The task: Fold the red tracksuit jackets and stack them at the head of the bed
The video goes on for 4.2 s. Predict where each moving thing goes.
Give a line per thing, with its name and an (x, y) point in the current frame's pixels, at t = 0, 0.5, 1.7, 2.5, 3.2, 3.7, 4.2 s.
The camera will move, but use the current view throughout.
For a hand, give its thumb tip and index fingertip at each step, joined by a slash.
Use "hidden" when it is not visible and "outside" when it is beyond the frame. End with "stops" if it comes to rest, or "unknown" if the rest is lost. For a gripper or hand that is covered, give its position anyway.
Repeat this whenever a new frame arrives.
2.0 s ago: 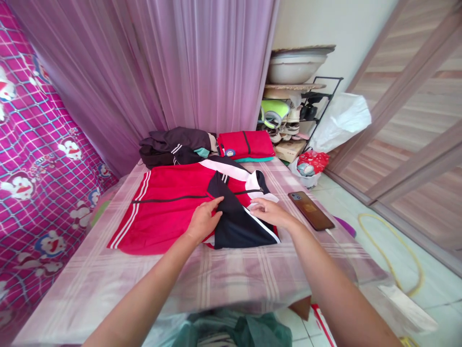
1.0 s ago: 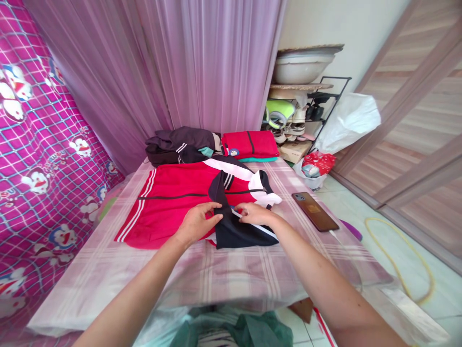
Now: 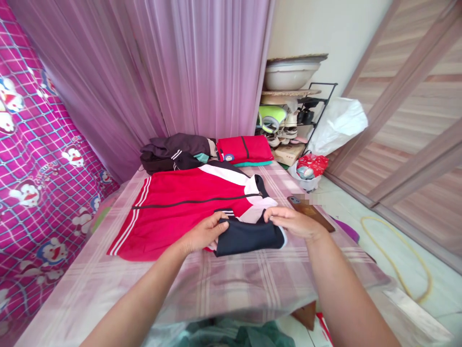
left hand: (233, 224)/(228, 227) (219, 225)/(218, 216) (208, 235)/(213, 227) (210, 238)/(216, 225) (171, 205)/(174, 201) (158, 179)/(152, 175) unknown
right hand: (267, 219)/(263, 223) (249, 209)/(246, 209) (212, 178)/(213, 168) (207, 166)/(208, 163) (244, 182)/(243, 181) (236, 175)/(236, 171) (235, 169)/(237, 168)

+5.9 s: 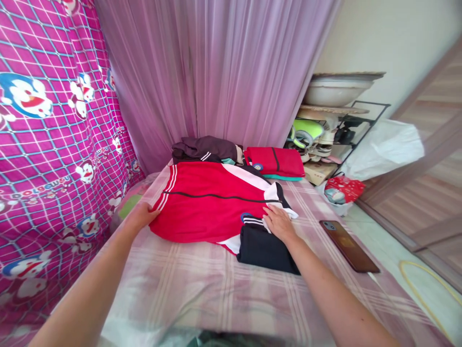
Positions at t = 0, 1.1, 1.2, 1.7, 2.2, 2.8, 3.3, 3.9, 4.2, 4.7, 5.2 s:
right hand: (266, 215)/(263, 208) (272, 236)/(267, 240) (275, 239)/(271, 245) (282, 220)/(288, 224) (288, 217)/(289, 213) (261, 203)/(265, 196) (261, 193)/(264, 190) (282, 191)/(286, 190) (281, 189)/(283, 191) (287, 192)/(289, 192) (259, 209)/(257, 201)

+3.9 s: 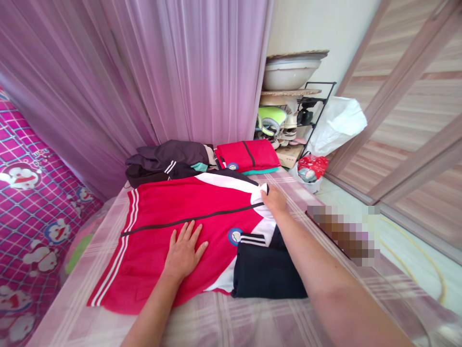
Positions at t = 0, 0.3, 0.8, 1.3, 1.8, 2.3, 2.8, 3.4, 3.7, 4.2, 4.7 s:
red tracksuit jacket with navy sleeves: (201, 223) (201, 223) (200, 223) (201, 223) (202, 223) (202, 226) (201, 229) (200, 228) (198, 228) (199, 230) (197, 236)
right hand: (263, 189)/(267, 186) (261, 187)/(263, 188) (268, 189)/(269, 188) (244, 217)/(239, 207) (284, 205)/(280, 200) (258, 213)/(254, 200) (235, 231)/(232, 221) (237, 231)/(233, 222) (237, 231)/(234, 220) (237, 231)/(233, 218) (253, 276)/(242, 252)

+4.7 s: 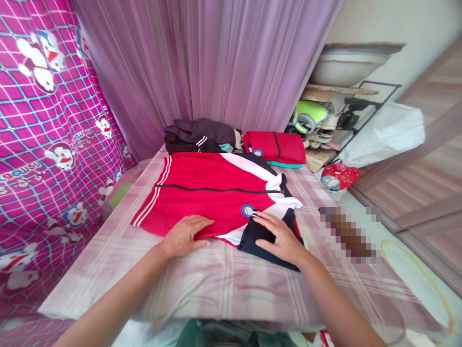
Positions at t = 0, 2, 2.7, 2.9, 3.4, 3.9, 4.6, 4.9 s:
left hand: (210, 242)/(213, 224) (199, 241)/(203, 232) (193, 232)/(199, 220) (183, 227)/(185, 214) (182, 225)/(180, 211) (179, 222)/(178, 210) (178, 221)/(178, 209) (175, 219)/(174, 210)
right hand: (257, 238)/(252, 220) (221, 163)/(222, 166) (213, 215)/(208, 204) (215, 254)/(206, 234) (219, 250)/(212, 237) (245, 223)/(240, 219) (247, 221)/(242, 220) (248, 221)/(242, 220)

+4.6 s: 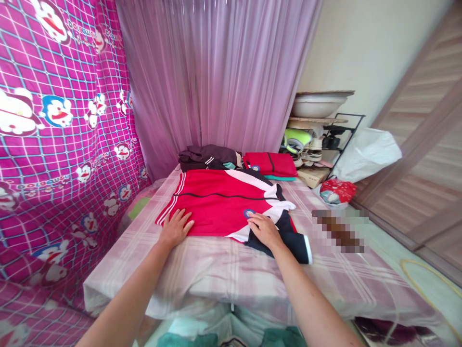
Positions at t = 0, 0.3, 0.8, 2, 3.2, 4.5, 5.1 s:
left hand: (191, 222)/(191, 214) (189, 220)/(187, 214) (188, 220)/(185, 215) (188, 219)/(184, 216) (202, 207)/(199, 201) (213, 214)/(212, 208) (216, 219)/(216, 208)
right hand: (250, 222)/(246, 222) (250, 222)/(246, 222) (250, 221)/(246, 223) (248, 204)/(247, 202) (247, 213)/(250, 206) (236, 196)/(235, 190) (215, 185)/(217, 181)

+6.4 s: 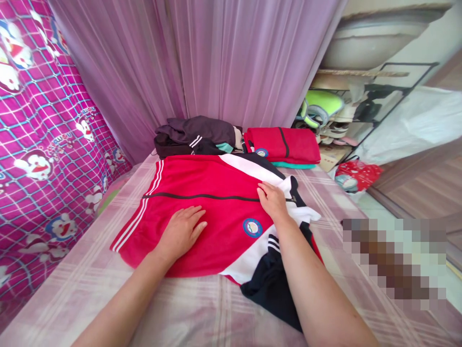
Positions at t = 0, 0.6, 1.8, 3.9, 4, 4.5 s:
left hand: (206, 224)/(207, 213) (189, 207)/(187, 195) (151, 199)/(144, 202) (144, 194)/(138, 190) (145, 193)/(138, 187) (185, 208)/(180, 196)
right hand: (259, 188)/(257, 185) (247, 191)/(243, 187) (244, 200)/(240, 194) (288, 194)/(292, 192) (287, 189)/(292, 185) (247, 201)/(248, 191)

